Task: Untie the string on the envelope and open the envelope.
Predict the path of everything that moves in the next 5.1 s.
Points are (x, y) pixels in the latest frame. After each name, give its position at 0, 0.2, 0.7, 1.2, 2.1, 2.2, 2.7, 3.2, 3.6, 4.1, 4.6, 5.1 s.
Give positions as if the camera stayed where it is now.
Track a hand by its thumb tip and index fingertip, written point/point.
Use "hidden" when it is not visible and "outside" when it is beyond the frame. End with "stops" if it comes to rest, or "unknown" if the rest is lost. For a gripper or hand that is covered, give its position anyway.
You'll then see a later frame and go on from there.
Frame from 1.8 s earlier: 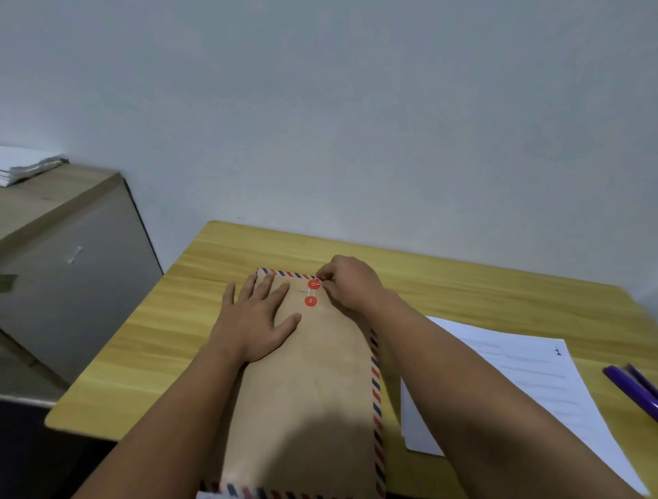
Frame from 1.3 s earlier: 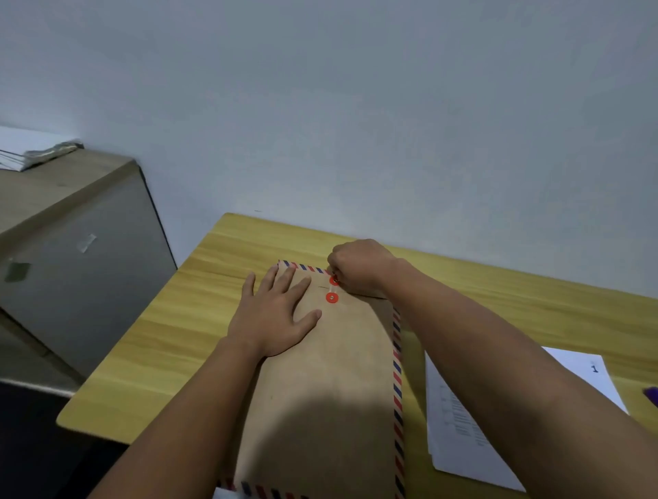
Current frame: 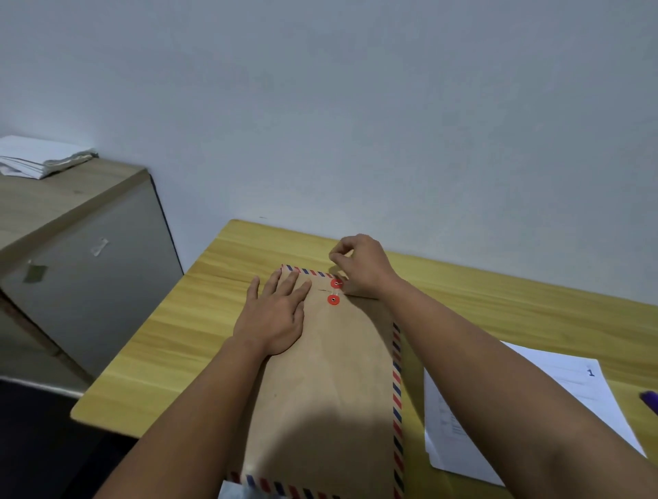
brown envelope with striped border: (326, 372) (325, 375) (325, 372) (327, 374) (326, 373) (327, 375) (326, 371) (326, 369) (302, 310) (320, 337) (327, 342) (315, 349)
left hand: (301, 301)/(308, 277) (298, 301)/(304, 277) (298, 301)/(301, 276) (298, 300)/(302, 276) (298, 300)/(303, 275) (298, 300)/(302, 276) (300, 304)/(299, 288) (322, 312)/(309, 277) (363, 316)/(332, 283) (439, 369)/(405, 326) (435, 373)/(409, 323) (437, 364)/(411, 314)
right hand: (336, 259)/(334, 263) (316, 271)/(318, 272) (372, 272)/(365, 274) (319, 287)/(321, 288) (314, 275)/(313, 281) (323, 287)/(319, 294) (364, 266)/(364, 247) (358, 272)/(362, 282) (418, 271)/(423, 284) (441, 356)/(432, 355) (446, 352)/(446, 336) (443, 352)/(440, 313)

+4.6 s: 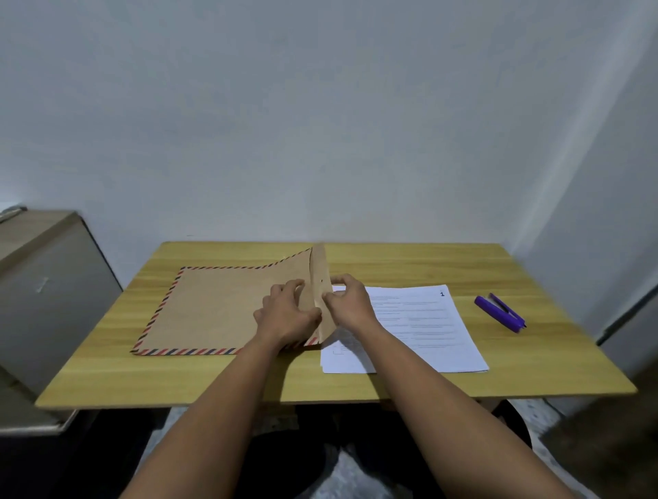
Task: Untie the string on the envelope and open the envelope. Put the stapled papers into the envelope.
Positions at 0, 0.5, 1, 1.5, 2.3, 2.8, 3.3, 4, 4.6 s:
brown envelope with striped border: (239, 307) (229, 312) (227, 313) (230, 299) (221, 294) (218, 294) (214, 293) (215, 291) (219, 290)
stapled white papers: (403, 327) (403, 327) (403, 327) (403, 327) (392, 333) (395, 326) (383, 242) (345, 274) (345, 257)
left hand: (318, 310)/(302, 283) (314, 301)/(300, 276) (303, 313)/(295, 271) (281, 305)/(285, 271) (277, 298)/(279, 271) (274, 295)/(275, 269) (281, 292)/(282, 271) (280, 290)/(285, 281) (283, 282)/(284, 282)
right hand: (327, 295)/(326, 285) (324, 295)/(319, 270) (326, 294)/(319, 272) (328, 297)/(331, 279) (405, 318)/(454, 303) (437, 304)/(445, 302) (438, 195)/(428, 165) (388, 228)/(381, 200) (384, 209)/(371, 183)

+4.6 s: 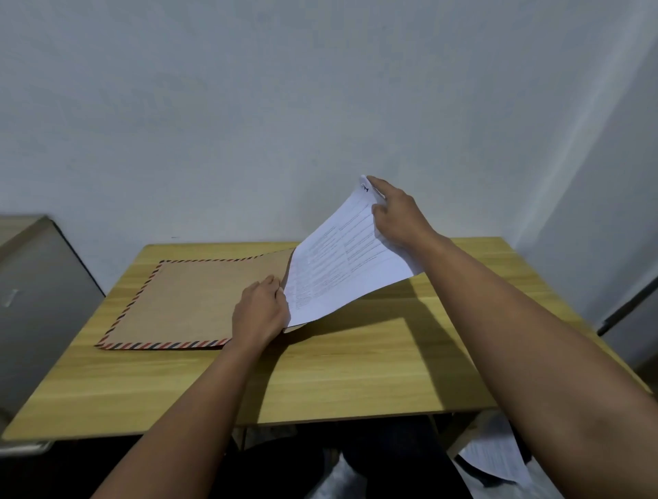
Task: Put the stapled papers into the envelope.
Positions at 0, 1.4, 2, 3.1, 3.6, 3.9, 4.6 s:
brown envelope with striped border: (206, 300) (232, 305) (235, 296) (247, 301) (273, 282) (267, 291) (261, 318)
stapled white papers: (341, 259) (315, 293) (318, 284) (330, 288) (343, 281) (341, 290) (348, 325)
left hand: (276, 289)/(277, 288) (299, 293)/(297, 277) (303, 290)/(306, 291) (323, 303)/(319, 287) (319, 284)/(320, 287) (319, 291)/(319, 291) (301, 305)/(288, 284)
right hand: (383, 207)/(368, 179) (324, 294)/(321, 288) (327, 286)/(322, 281) (342, 285)/(334, 283) (364, 274)/(345, 257) (349, 281)/(338, 277) (359, 292)/(370, 303)

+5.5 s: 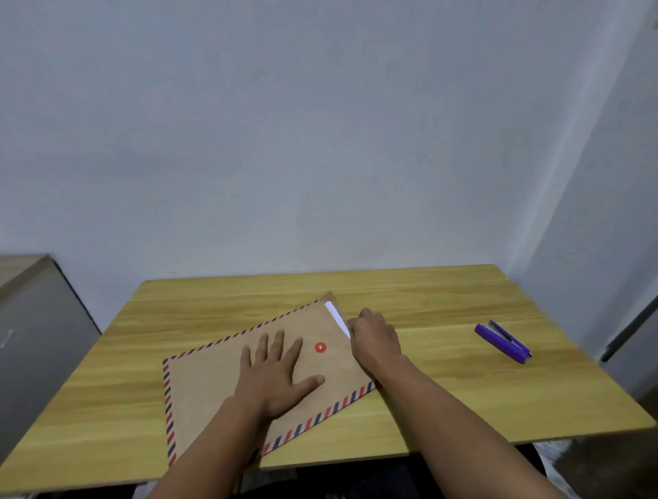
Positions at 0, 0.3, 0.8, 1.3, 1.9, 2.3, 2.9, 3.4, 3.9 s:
brown envelope with striped border: (269, 379) (274, 377) (265, 349) (256, 342) (251, 342) (253, 341) (247, 343) (278, 326) (269, 341)
stapled white papers: (339, 321) (348, 322) (346, 320) (333, 328) (331, 342) (331, 341) (333, 338) (353, 327) (356, 328)
left hand: (321, 375)/(299, 335) (317, 355)/(297, 333) (344, 326)/(318, 300) (314, 333)/(320, 310) (304, 340)/(311, 302) (302, 341)/(312, 301) (303, 341)/(311, 303) (338, 334)/(340, 299) (333, 335)/(339, 313)
right hand: (362, 331)/(353, 334) (360, 320)/(355, 308) (352, 307)/(357, 293) (347, 315)/(349, 298) (328, 334)/(342, 332) (330, 339)/(345, 333) (351, 334)/(335, 329) (360, 327)/(343, 323) (360, 334)/(347, 322)

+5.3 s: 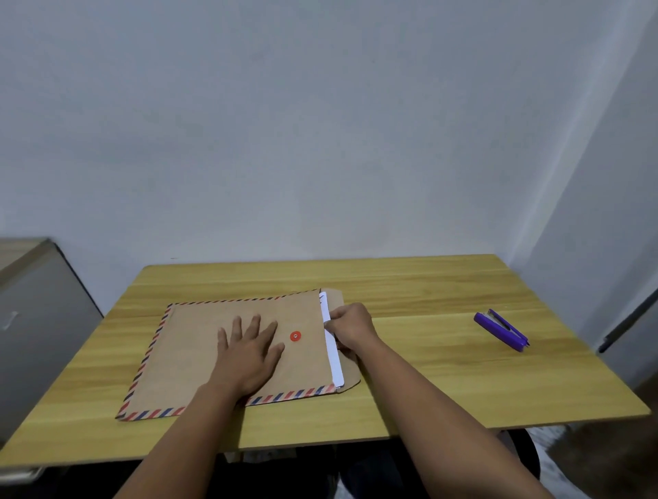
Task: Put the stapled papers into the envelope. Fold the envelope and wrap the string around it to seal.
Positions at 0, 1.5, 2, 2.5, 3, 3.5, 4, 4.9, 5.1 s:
brown envelope with striped border: (244, 352) (315, 362) (314, 369) (316, 380) (323, 379) stops
left hand: (282, 341)/(272, 318) (308, 296)/(308, 269) (305, 306)/(309, 297) (309, 315)/(305, 295) (304, 317)/(290, 294) (303, 317)/(291, 300) (301, 317)/(291, 298) (296, 319)/(296, 303) (297, 319)/(296, 301)
right hand: (332, 329)/(326, 328) (341, 301)/(334, 294) (338, 304)/(341, 308) (346, 301)/(346, 305) (324, 301)/(331, 299) (328, 298)/(330, 302) (327, 298)/(323, 296) (322, 299)/(327, 307) (329, 298)/(326, 291)

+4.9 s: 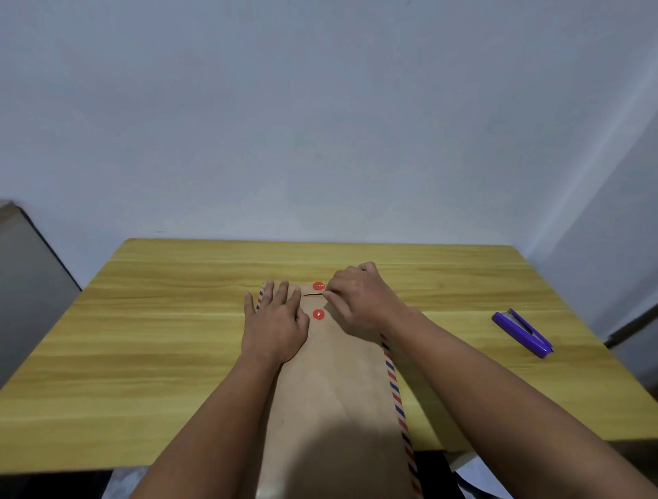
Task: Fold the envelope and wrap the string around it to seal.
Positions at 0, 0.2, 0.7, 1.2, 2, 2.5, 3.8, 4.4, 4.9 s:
right hand: (329, 290)/(333, 299) (335, 289)/(332, 280) (326, 283)/(328, 288) (324, 277)/(323, 276) (333, 271)/(336, 282) (357, 202)/(362, 228) (336, 330)/(330, 328) (315, 322)/(315, 324) (310, 288)/(309, 292)

